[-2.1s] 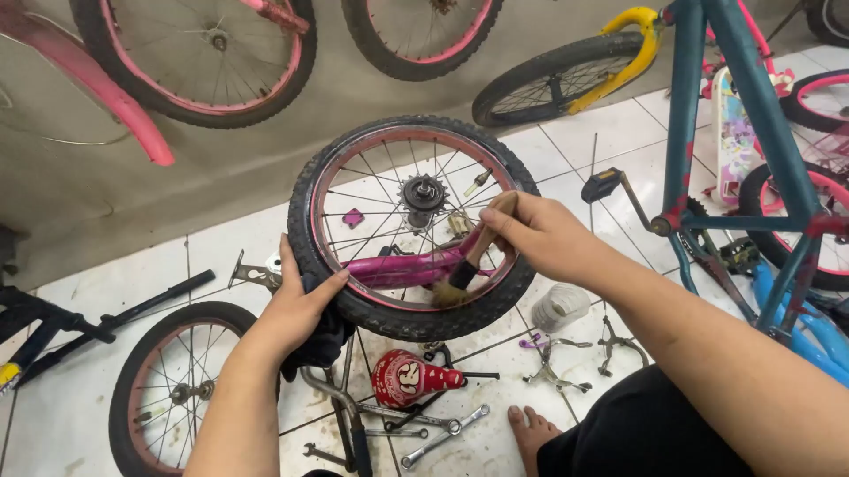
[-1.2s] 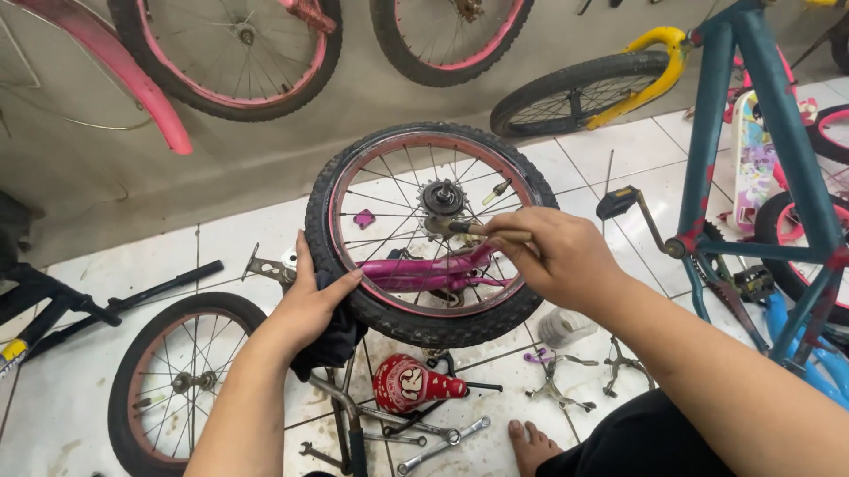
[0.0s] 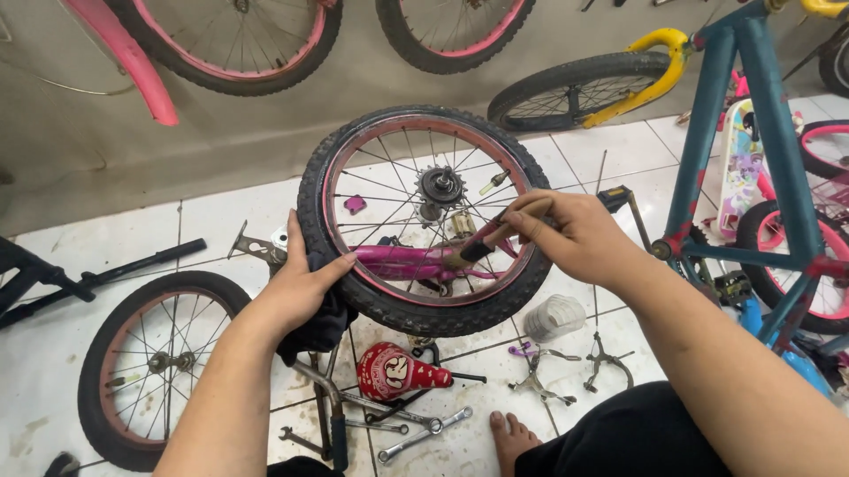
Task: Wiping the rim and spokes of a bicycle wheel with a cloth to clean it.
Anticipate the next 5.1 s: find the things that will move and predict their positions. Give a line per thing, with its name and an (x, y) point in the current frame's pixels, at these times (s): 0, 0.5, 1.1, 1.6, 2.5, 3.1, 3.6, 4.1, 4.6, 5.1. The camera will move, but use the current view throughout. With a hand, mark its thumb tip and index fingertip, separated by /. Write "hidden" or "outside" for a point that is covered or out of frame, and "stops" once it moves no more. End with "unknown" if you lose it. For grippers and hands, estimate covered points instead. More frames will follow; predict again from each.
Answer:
wooden-handled paintbrush: (496, 235) (480, 226) (487, 231) (480, 243) (476, 237) (482, 233) (475, 235) (483, 242) (496, 233) (425, 220)
right hand: (510, 214)/(506, 220) (498, 221)/(487, 219) (488, 240)/(476, 233) (491, 262)/(482, 247) (482, 253)/(474, 247) (494, 251)/(483, 242) (483, 255)/(472, 244) (497, 256)/(480, 246) (507, 243)/(497, 231) (416, 243)/(421, 226)

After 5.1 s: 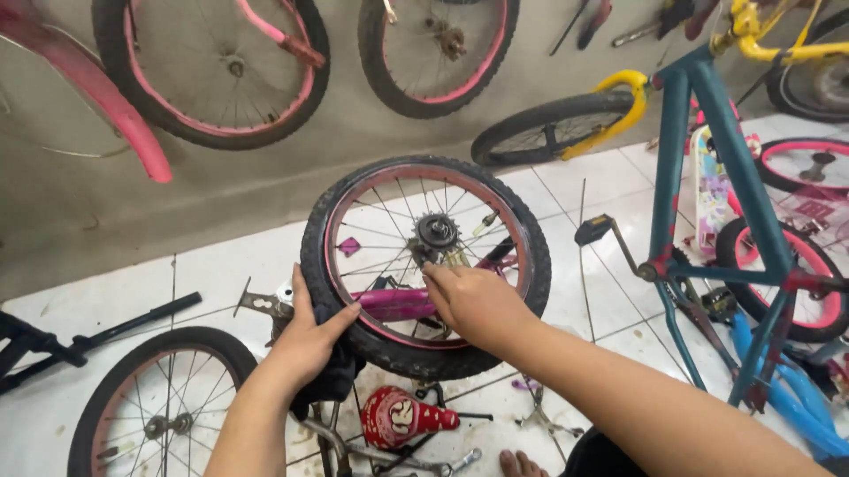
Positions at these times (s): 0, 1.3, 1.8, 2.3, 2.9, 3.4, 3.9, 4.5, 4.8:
wooden-handled paintbrush: (434, 262) (428, 256) (435, 253) (443, 251) (440, 263) (431, 272) (480, 246) (506, 237) (524, 225)
pink-rimmed bicycle wheel with sprocket: (426, 265) (432, 257) (443, 256) (451, 255) (447, 264) (439, 268) (431, 268) stops
black cloth: (330, 378) (335, 369) (345, 364) (352, 362) (346, 376) (339, 379) (333, 382) stops
left hand: (361, 302)/(301, 267) (365, 298)/(305, 261) (373, 296)/(314, 261) (377, 292)/(316, 258) (376, 301)/(313, 265) (368, 303)/(308, 269) (369, 303)/(306, 266) (364, 304)/(304, 269) (360, 307)/(296, 270)
right hand: (427, 286)/(430, 268) (422, 278)/(429, 269) (429, 278)/(439, 268) (438, 272)/(446, 268) (432, 287)/(442, 287) (427, 298)/(435, 291) (481, 238)/(480, 246) (512, 224)/(508, 231) (532, 209)/(526, 219)

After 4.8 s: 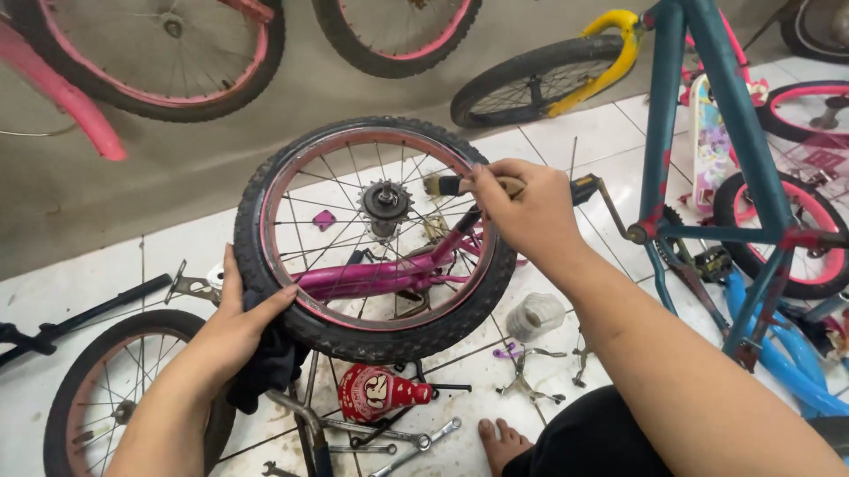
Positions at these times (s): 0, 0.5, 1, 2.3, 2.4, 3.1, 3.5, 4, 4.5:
wooden-handled paintbrush: (474, 186) (445, 183) (429, 165) (429, 188) (420, 188) (404, 196) (429, 197) (424, 202) (408, 216)
right hand: (480, 167)/(476, 179) (451, 164)/(440, 187) (441, 152)/(424, 165) (438, 156)/(422, 191) (435, 153)/(417, 189) (405, 184)/(392, 199) (422, 182)/(426, 202) (416, 183)/(427, 199) (400, 209)/(406, 228)

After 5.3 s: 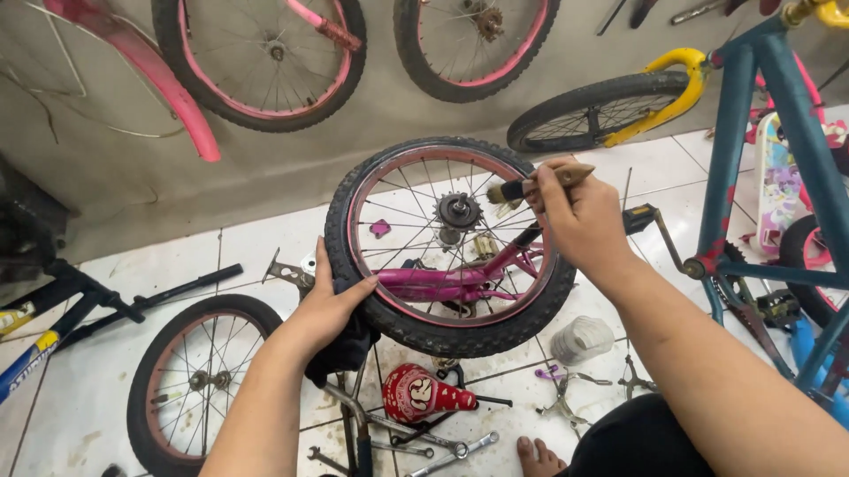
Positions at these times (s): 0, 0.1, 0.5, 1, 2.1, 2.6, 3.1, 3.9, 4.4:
wooden-handled paintbrush: (537, 183) (507, 208) (477, 241) (528, 214) (503, 233) (513, 223) (507, 223) (493, 232) (489, 224)
black cloth: (344, 348) (344, 350) (341, 359) (343, 356) (351, 354) (353, 352) (357, 349) stops
left hand: (376, 273)/(323, 238) (379, 272)/(323, 238) (378, 277)/(324, 245) (370, 284)/(317, 240) (377, 279)/(323, 245) (382, 272)/(330, 237) (382, 274)/(330, 239) (385, 281)/(334, 248) (387, 281)/(337, 249)
right hand: (539, 168)/(528, 189) (510, 205)/(509, 216) (477, 243)/(474, 253) (532, 215)/(520, 223) (505, 231)/(499, 238) (516, 219)/(509, 225) (512, 214)/(505, 231) (494, 230)/(488, 243) (492, 228)/(491, 238)

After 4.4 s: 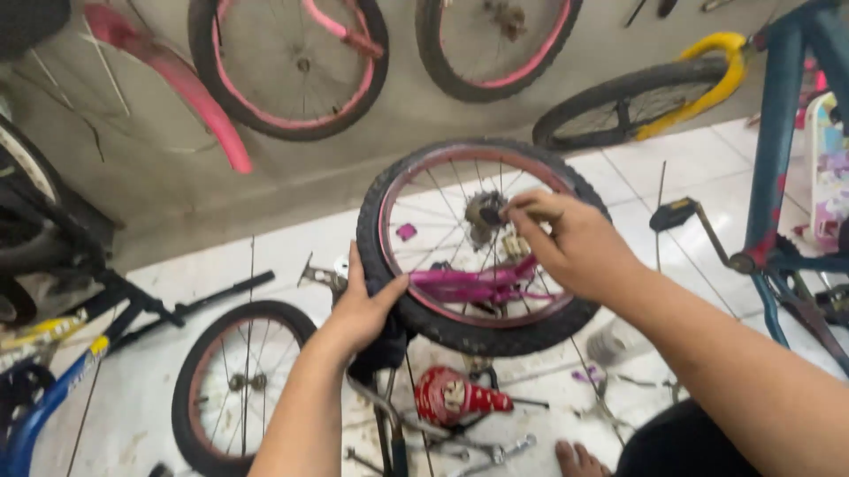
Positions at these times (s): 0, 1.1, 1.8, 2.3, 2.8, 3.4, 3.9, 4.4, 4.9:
wooden-handled paintbrush: (512, 213) (454, 196) (412, 206) (405, 211) (421, 224) (448, 240) (509, 235) (580, 222) (607, 202)
pink-rimmed bicycle wheel with sprocket: (486, 245) (486, 225) (479, 229) (473, 229) (473, 229) (474, 235) (470, 232) stops
black cloth: (383, 347) (377, 330) (372, 338) (372, 337) (371, 337) (371, 344) (373, 343) (370, 344) (360, 345)
left hand: (408, 274)/(358, 243) (418, 278)/(355, 225) (409, 277)/(352, 230) (404, 270)/(350, 229) (392, 262)/(346, 227) (395, 269)/(347, 231) (396, 270)/(344, 235) (389, 271)/(339, 236) (385, 278)/(335, 231)
right hand: (515, 217)/(514, 227) (454, 184)/(449, 211) (409, 187)/(406, 214) (400, 193)/(409, 233) (414, 193)/(424, 239) (446, 214)/(461, 262) (505, 196)/(515, 248) (580, 183)/(577, 223) (613, 182)/(605, 193)

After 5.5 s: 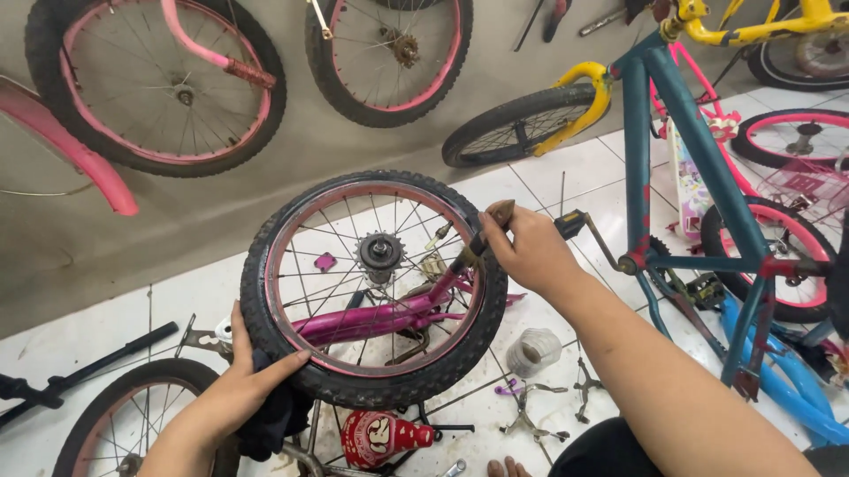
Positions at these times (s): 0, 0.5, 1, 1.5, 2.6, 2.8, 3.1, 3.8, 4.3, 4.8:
wooden-handled paintbrush: (483, 236) (478, 207) (430, 207) (391, 212) (311, 270) (314, 264) (309, 292) (322, 253) (319, 265) (330, 257)
right hand: (488, 223)/(490, 223) (476, 210)/(475, 203) (423, 210)/(420, 206) (392, 218)/(391, 211) (304, 287)/(301, 271) (315, 285)/(304, 263) (308, 304)/(303, 294) (322, 245)/(318, 242) (321, 251)/(315, 258) (326, 247)/(327, 254)

